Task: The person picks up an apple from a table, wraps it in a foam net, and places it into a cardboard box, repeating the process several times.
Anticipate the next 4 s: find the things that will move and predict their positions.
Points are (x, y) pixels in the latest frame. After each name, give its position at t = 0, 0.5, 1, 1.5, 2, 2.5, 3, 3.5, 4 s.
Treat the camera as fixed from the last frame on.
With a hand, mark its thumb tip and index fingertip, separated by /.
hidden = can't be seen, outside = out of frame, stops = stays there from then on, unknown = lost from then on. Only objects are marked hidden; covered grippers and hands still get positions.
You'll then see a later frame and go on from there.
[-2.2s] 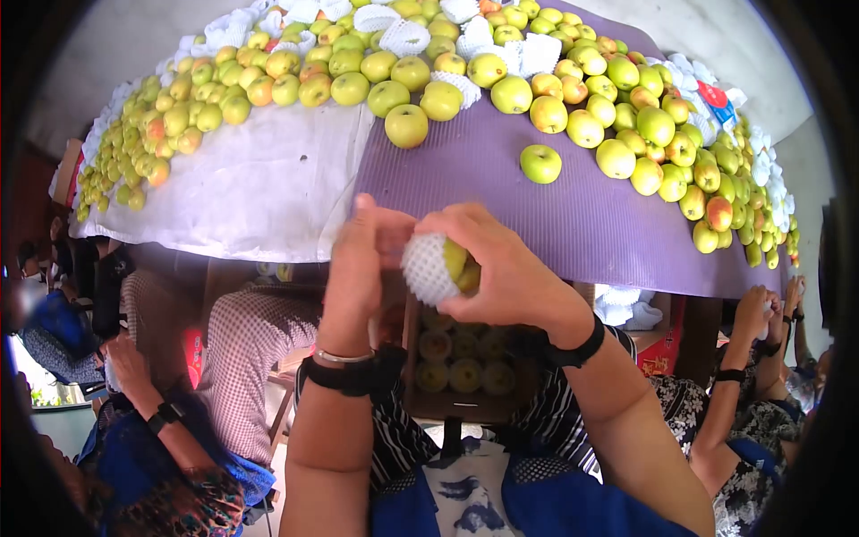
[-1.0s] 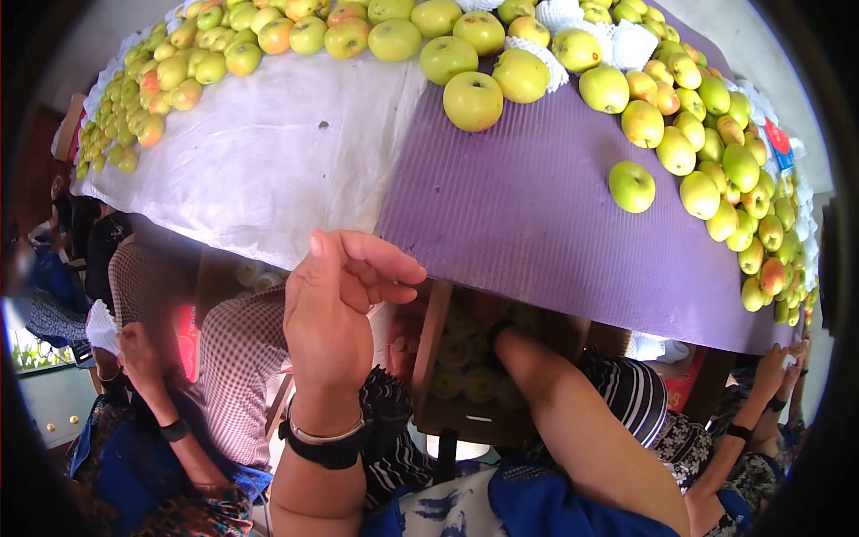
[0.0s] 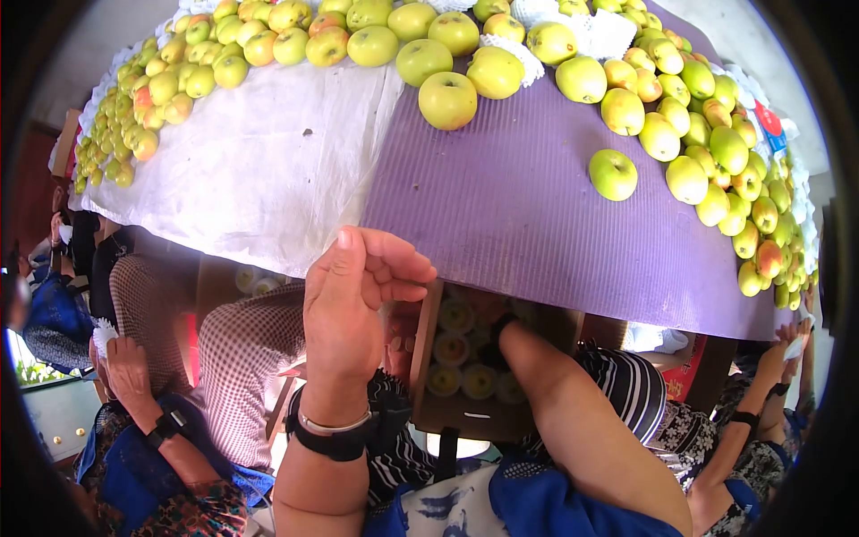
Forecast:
right hand: (449, 285)/(457, 256) (456, 277)/(461, 256) (456, 280)/(457, 260) (453, 280)/(455, 259) (456, 274)/(458, 258) (459, 272)/(464, 259) (460, 303)/(465, 300) (551, 69)/(538, 77) (538, 67)/(538, 71)

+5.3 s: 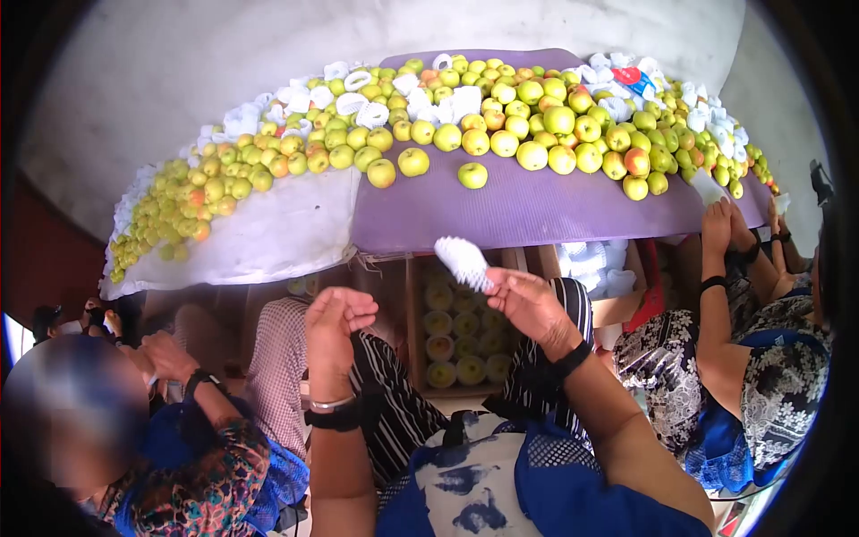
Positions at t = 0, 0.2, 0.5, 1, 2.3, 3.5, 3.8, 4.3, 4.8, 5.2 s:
white foam net: (463, 262) (444, 321) (436, 336) (435, 355) (468, 360) (442, 381) (433, 372) (419, 371) (427, 358) (434, 349)
left hand: (333, 289)/(353, 292) (377, 326)/(387, 316) (443, 368)/(401, 318) (423, 361)/(413, 338) (425, 361)/(438, 347) (424, 363)/(432, 356) (401, 350)/(412, 333) (405, 353)/(418, 351) (395, 385)/(412, 405) (407, 376)/(420, 398)
right hand: (516, 277)/(493, 273) (496, 315)/(478, 321) (487, 335)/(472, 333) (456, 373)/(464, 366) (464, 340)/(459, 330) (435, 398)/(424, 382) (435, 393)/(426, 386) (420, 400)/(420, 391) (405, 380)/(404, 367) (414, 378)/(415, 368)

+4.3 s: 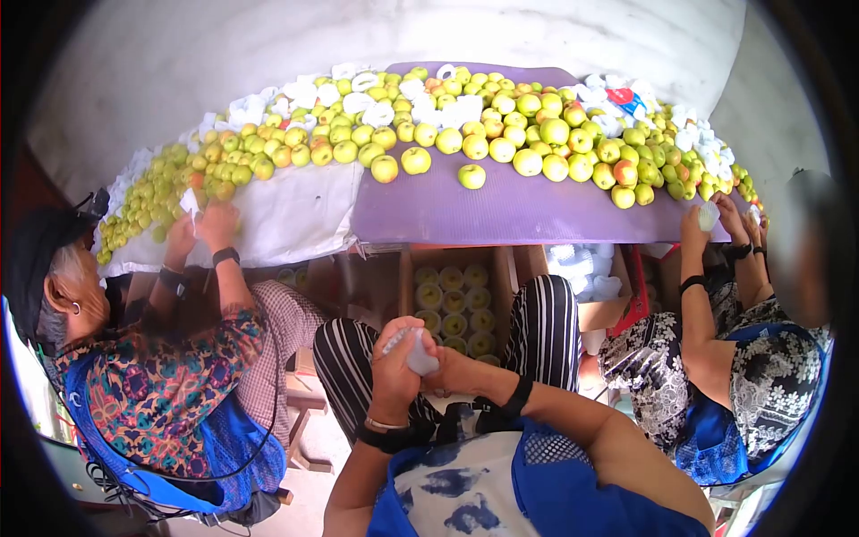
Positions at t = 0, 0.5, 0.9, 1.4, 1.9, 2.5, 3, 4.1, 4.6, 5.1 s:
white foam net: (417, 352) (425, 341) (431, 333) (438, 324) (414, 304) (419, 297) (413, 295) (422, 321) (424, 332) (436, 343)
yellow-green apple: (416, 161) (416, 161) (416, 161) (416, 161) (416, 161) (412, 159) (420, 186) (442, 332) (443, 333) (447, 323)
left hand: (408, 328)/(420, 328) (404, 349)/(416, 377) (416, 340)/(424, 369) (402, 305)/(409, 294) (391, 305)/(393, 300) (404, 295)/(406, 295) (399, 296)/(400, 293) (425, 317)/(415, 332) (428, 330)/(420, 341) (432, 330)/(432, 333)
right hand: (415, 384)/(415, 376) (401, 362)/(401, 350) (411, 360)/(412, 350) (430, 342)/(428, 336) (439, 288)/(444, 275) (411, 153)/(413, 138) (410, 184)/(416, 178) (449, 337)/(434, 317) (454, 329)/(435, 326) (449, 326)/(441, 318)

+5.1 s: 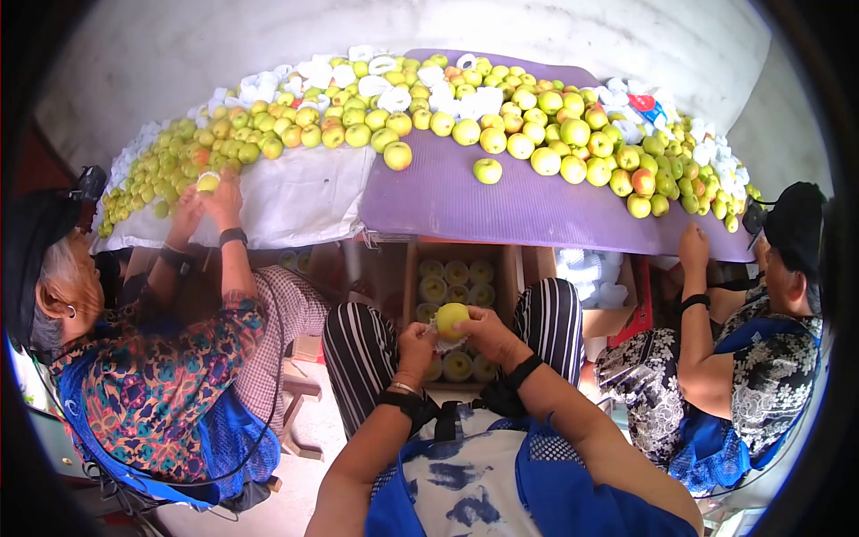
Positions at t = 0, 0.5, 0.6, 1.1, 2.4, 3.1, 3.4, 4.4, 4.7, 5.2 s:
white foam net: (440, 341) (444, 331) (443, 327) (436, 321) (440, 322) (443, 320) (448, 322) (434, 311) (432, 310) (438, 324)
left hand: (437, 327)/(436, 330) (435, 327)/(433, 327) (438, 329)/(435, 329) (433, 324)/(425, 316) (434, 325)/(431, 313) (432, 323)/(428, 309) (438, 326)/(432, 307) (425, 322)/(425, 308) (420, 318)/(432, 305) (415, 320)/(433, 305)
right hand: (455, 326)/(447, 316) (449, 344)/(454, 314) (448, 342)/(454, 310) (455, 331)/(461, 302) (465, 307)/(471, 305) (466, 307)/(464, 307) (460, 312)/(461, 303) (439, 333)/(434, 320) (437, 342)/(430, 332) (456, 321)/(461, 299)

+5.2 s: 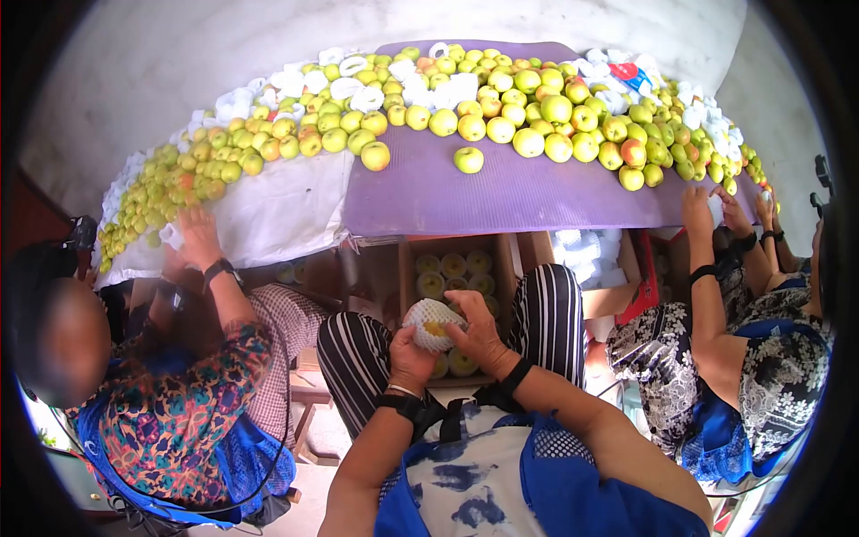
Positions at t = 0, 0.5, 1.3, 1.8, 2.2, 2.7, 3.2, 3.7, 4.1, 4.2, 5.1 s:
white foam net: (432, 325) (442, 332) (433, 334) (432, 341) (452, 288) hidden hidden hidden hidden hidden hidden
yellow-green apple: (432, 326) (442, 332) (433, 333) (436, 341) (452, 288) hidden hidden hidden hidden hidden hidden
left hand: (410, 323)/(426, 305) (415, 318)/(433, 306) (413, 321)/(431, 310) (416, 327)/(432, 323) (432, 313)/(435, 317) (458, 286)/(457, 277) (448, 299)/(443, 285) (441, 295)/(434, 277) (426, 289)/(426, 271) (440, 298)/(435, 280) (445, 306)/(446, 299)
right hand: (450, 321)/(453, 299) (458, 302)/(453, 307) (453, 311)/(456, 302) (432, 362)/(422, 323) (441, 289)/(449, 276) (466, 268)/(472, 267) (456, 279)/(463, 275) (450, 272)/(456, 264) (441, 273)/(445, 261) (444, 271)/(447, 258) (445, 283)/(446, 269)

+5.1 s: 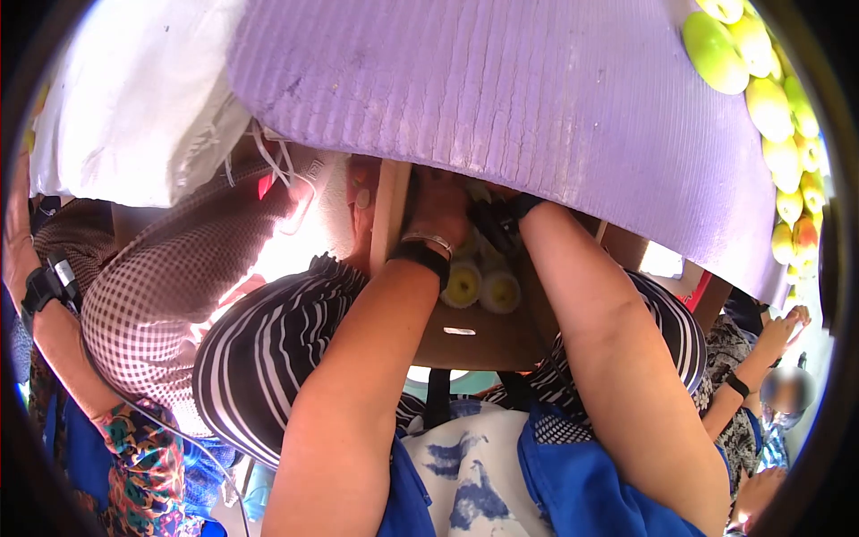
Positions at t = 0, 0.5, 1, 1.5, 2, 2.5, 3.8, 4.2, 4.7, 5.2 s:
white foam net: hidden hidden hidden hidden hidden hidden (668, 288) (714, 437) (495, 394) (472, 370)
left hand: (463, 210)/(464, 189) (450, 209)/(460, 173) (460, 253)/(449, 246) (393, 371)/(409, 356) (401, 346)/(412, 340) (412, 339)/(415, 333) (413, 350)/(419, 343) (426, 408)/(444, 392) (470, 418)/(480, 383) (465, 374)/(449, 362)
right hand: (469, 156)/(475, 129) (482, 144)/(483, 127) (502, 194)/(496, 190) (536, 301)/(523, 290) (728, 384)/(727, 368) (643, 257)/(646, 243) (686, 301)/(686, 294) (717, 444)/(725, 438) (515, 384)/(518, 375) (489, 387)/(498, 368)

